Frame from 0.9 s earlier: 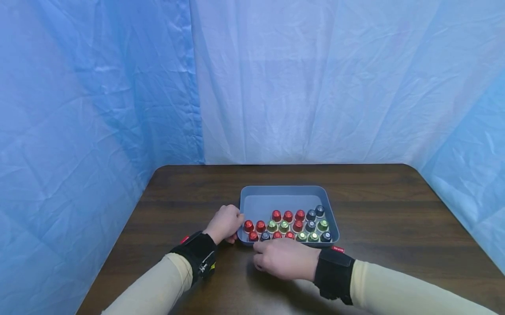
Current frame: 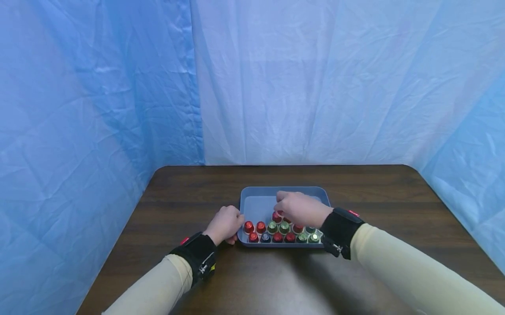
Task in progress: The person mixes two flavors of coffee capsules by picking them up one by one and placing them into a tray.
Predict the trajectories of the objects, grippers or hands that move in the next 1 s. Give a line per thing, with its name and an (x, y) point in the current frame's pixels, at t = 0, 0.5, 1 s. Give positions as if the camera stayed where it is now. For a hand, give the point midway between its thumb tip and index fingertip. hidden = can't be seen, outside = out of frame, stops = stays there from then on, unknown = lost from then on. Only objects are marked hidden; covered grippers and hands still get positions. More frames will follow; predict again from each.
red coffee capsule: (280, 212) (293, 206) (291, 210)
right hand: (276, 217) (287, 211) (286, 214)

